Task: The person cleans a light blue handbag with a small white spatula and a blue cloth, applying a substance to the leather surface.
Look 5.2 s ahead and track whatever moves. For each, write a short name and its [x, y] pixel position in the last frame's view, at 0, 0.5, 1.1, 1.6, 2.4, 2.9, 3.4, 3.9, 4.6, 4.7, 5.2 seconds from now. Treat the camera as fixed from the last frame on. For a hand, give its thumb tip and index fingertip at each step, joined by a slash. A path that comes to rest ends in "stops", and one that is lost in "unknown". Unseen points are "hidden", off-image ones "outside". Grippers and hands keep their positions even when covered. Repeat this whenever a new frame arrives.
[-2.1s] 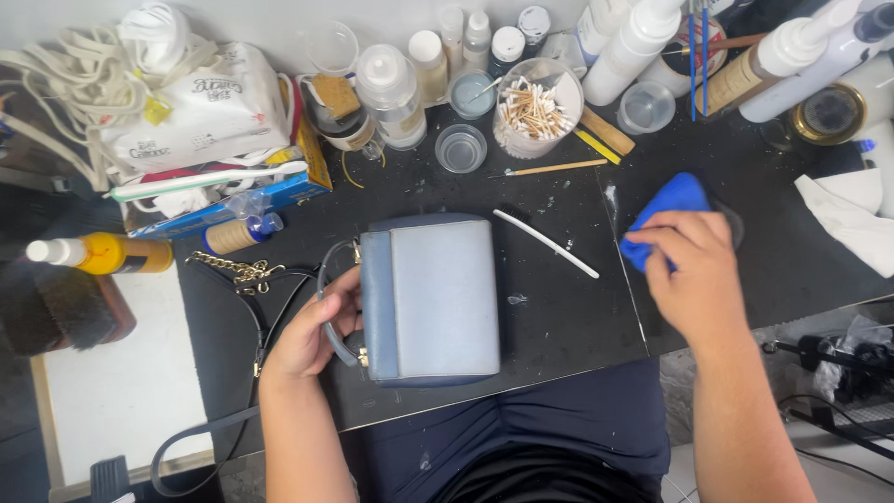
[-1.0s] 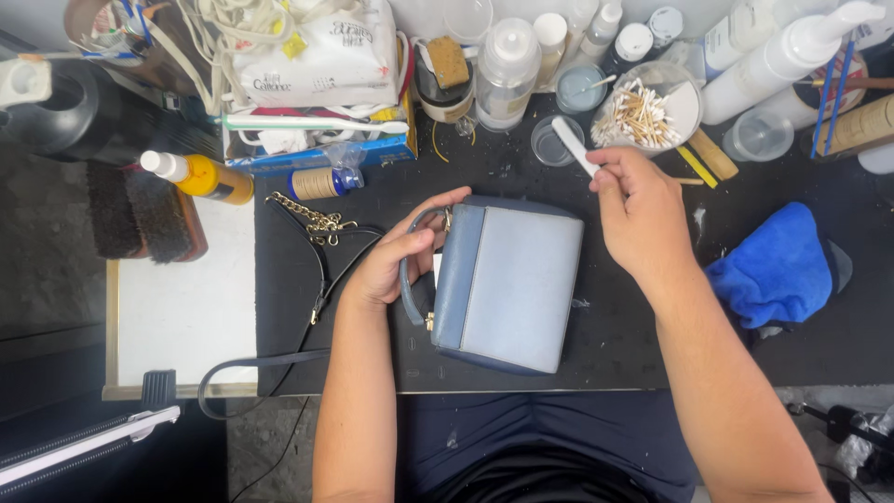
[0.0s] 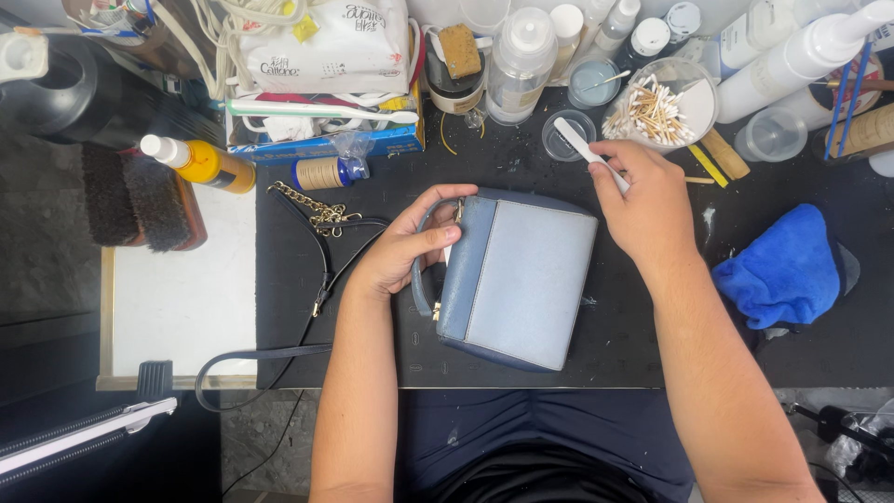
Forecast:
light blue handbag: [514, 279] [510, 279] [511, 278] [512, 279] [512, 278] [511, 279] [515, 276] [512, 276] [513, 278] [515, 283] [516, 299]
small white spatula-like brush: [595, 159] [589, 263] [569, 349] [596, 324] [597, 331] [606, 323] [616, 265] [611, 300] [596, 334] [596, 346] [589, 158]
left hand: [459, 232]/[471, 193] [450, 224]/[469, 192] [450, 220]/[469, 192] [451, 217]/[471, 191] [450, 215]/[469, 194] [456, 223]/[469, 193] [466, 238]/[469, 194] [463, 237]/[468, 194] [462, 237]/[466, 198] [461, 244]/[468, 208] [454, 245]/[467, 218]
right hand: [592, 168]/[596, 146] [598, 274]/[588, 253] [580, 364]/[567, 350] [599, 334]/[595, 321] [604, 343]/[602, 329] [604, 330]/[608, 311] [621, 271]/[622, 259] [613, 308]/[610, 290] [603, 347]/[599, 337] [613, 361]/[598, 340] [595, 174]/[596, 154]

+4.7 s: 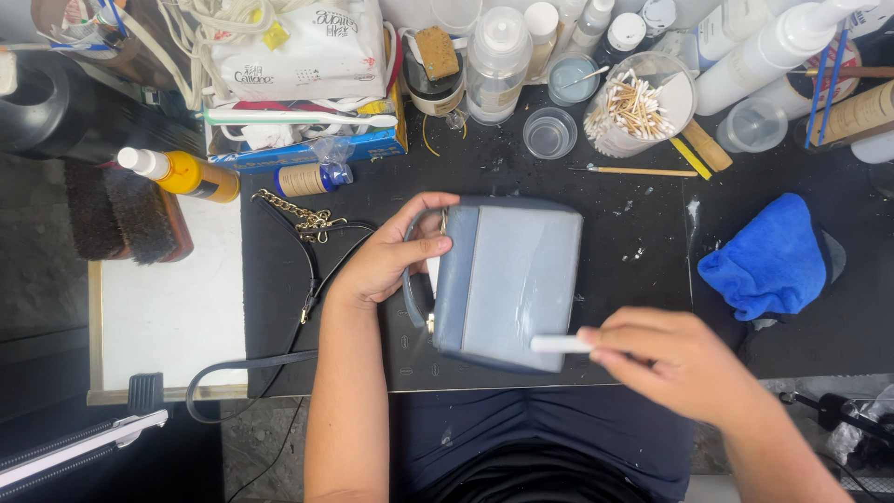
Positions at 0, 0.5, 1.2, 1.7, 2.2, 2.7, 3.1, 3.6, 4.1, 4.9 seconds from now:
light blue handbag: [504, 284] [506, 300] [512, 301] [509, 306] [511, 308] [513, 294] stops
small white spatula-like brush: [587, 345] [576, 158] [577, 149] [579, 160] [580, 152] [578, 154] [595, 164] [601, 188] [584, 237] [614, 230]
left hand: [449, 245]/[457, 209] [443, 247]/[456, 219] [451, 251]/[463, 219] [460, 273]/[466, 216] [460, 284]/[473, 223] [460, 257]/[463, 205] [417, 221]/[472, 208] [463, 248]/[487, 194] [455, 206]/[489, 205] [456, 206]/[485, 209]
right hand: [603, 360]/[588, 339] [582, 174]/[583, 154] [581, 162]/[583, 144] [584, 174]/[586, 154] [580, 167]/[582, 143] [580, 164]/[581, 146] [607, 180]/[607, 159] [614, 206]/[611, 181] [595, 258]/[589, 241] [617, 243]/[613, 226]

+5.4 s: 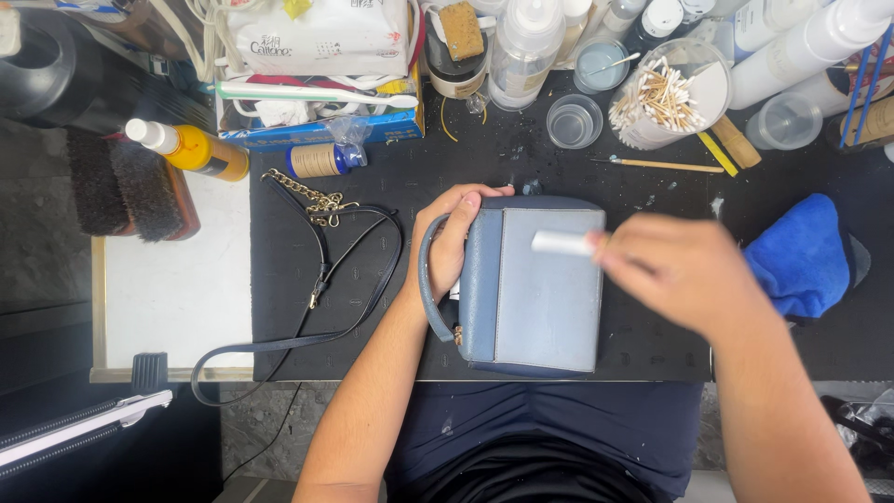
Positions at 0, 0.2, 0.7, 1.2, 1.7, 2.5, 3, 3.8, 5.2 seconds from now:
small white spatula-like brush: [592, 246] [596, 289] [593, 310] [620, 336] [581, 360] [632, 184] [596, 137] [597, 148] [570, 278]
right hand: [598, 262]/[599, 253] [608, 295]/[600, 280] [602, 330]/[594, 316] [633, 356]/[615, 336] [602, 367]/[580, 348] [633, 203]/[637, 173] [598, 149]/[601, 131] [608, 168]/[606, 145] [578, 294]/[566, 273]

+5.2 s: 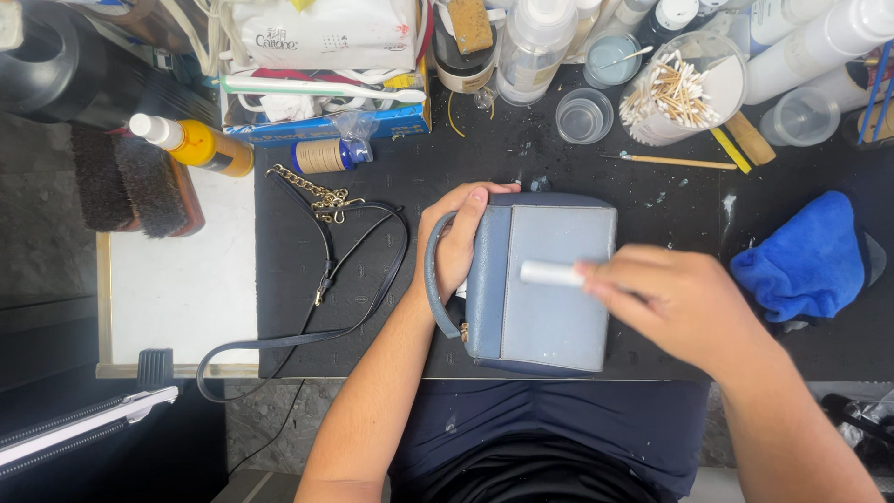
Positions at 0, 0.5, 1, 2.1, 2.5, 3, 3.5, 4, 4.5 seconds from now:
light blue handbag: [539, 284] [540, 283] [542, 281] [541, 280] [541, 281] [541, 278] [540, 277] [533, 278] [525, 268]
small white spatula-like brush: [581, 278] [558, 332] [565, 286] [604, 337] [623, 364] [650, 263] [612, 336] [588, 267] [610, 130]
left hand: [481, 190]/[509, 193] [480, 186]/[509, 191] [483, 184]/[510, 191] [481, 182]/[509, 190] [481, 182]/[511, 188] [480, 180]/[510, 181] [476, 180]/[505, 182] [464, 181]/[494, 183] [448, 177]/[481, 175]
right hand: [589, 295]/[578, 273] [571, 344]/[552, 323] [580, 307]/[562, 291] [601, 348]/[611, 327] [631, 365]/[629, 355] [649, 272]/[653, 255] [623, 341]/[627, 322] [604, 279]/[598, 259] [616, 145]/[617, 124]

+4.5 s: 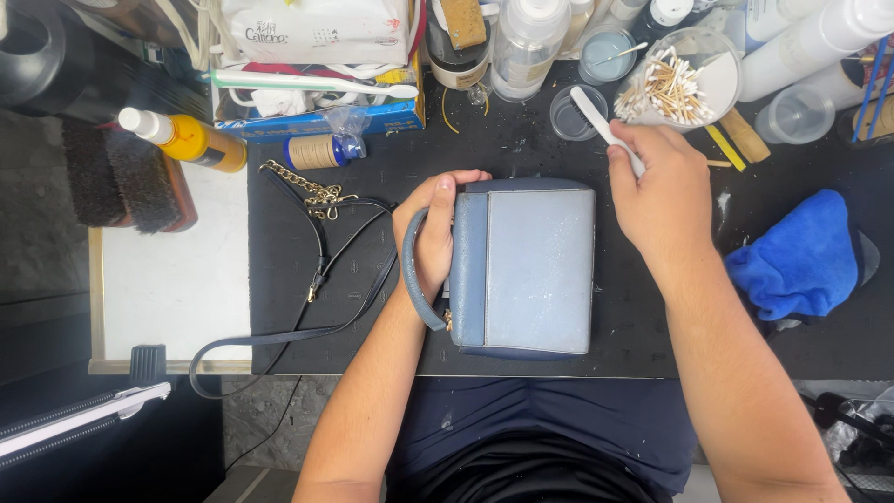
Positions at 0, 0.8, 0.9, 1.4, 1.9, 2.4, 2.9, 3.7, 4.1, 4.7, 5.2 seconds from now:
small white spatula-like brush: [608, 131] [610, 139] [622, 149] [580, 321] [601, 327] [620, 336] [626, 325] [625, 280] [632, 217] [619, 245] [617, 323]
right hand: [613, 147]/[615, 126] [616, 153]/[619, 138] [626, 164]/[633, 142] [594, 335]/[580, 316] [613, 338]/[597, 320] [626, 348]/[619, 331] [631, 333]/[625, 316] [627, 291]/[624, 275] [630, 228]/[631, 209] [625, 258]/[624, 245] [628, 336]/[617, 314]

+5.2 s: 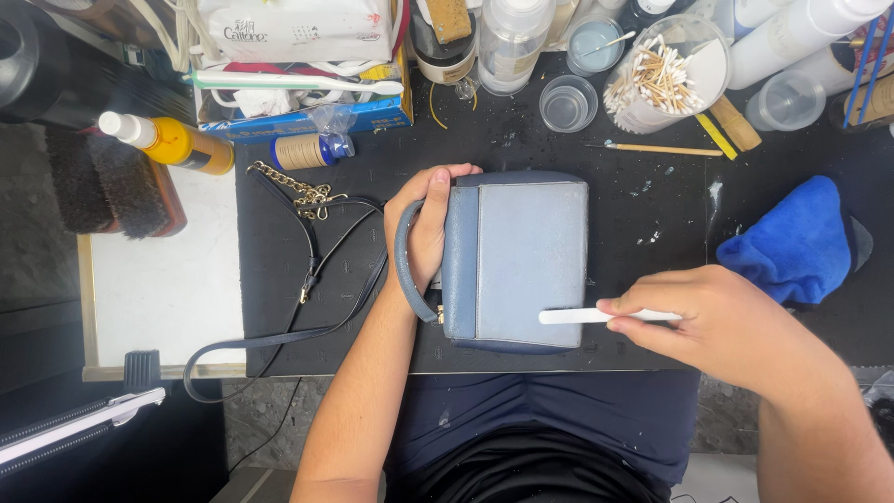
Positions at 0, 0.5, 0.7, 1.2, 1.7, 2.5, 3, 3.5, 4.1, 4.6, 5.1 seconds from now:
small white spatula-like brush: [608, 316] [588, 257] [585, 337] [614, 310] [587, 326] [604, 339] [589, 239] [573, 265] [568, 321] [557, 295] [612, 228]
left hand: [444, 170]/[469, 169] [444, 170]/[472, 171] [445, 171]/[473, 172] [444, 169]/[470, 168] [444, 171]/[472, 170] [446, 171]/[472, 170] [446, 171]/[474, 171] [447, 171]/[475, 170] [449, 168]/[476, 169] [472, 145]/[494, 158] [509, 131]/[524, 148]
right hand: [619, 329]/[607, 307] [595, 276]/[601, 268] [601, 347]/[596, 331] [619, 329]/[616, 316] [600, 334]/[596, 316] [614, 348]/[608, 330] [592, 259]/[598, 248] [577, 285]/[580, 273] [580, 329]/[576, 316] [571, 321]/[558, 291] [604, 254]/[608, 231]

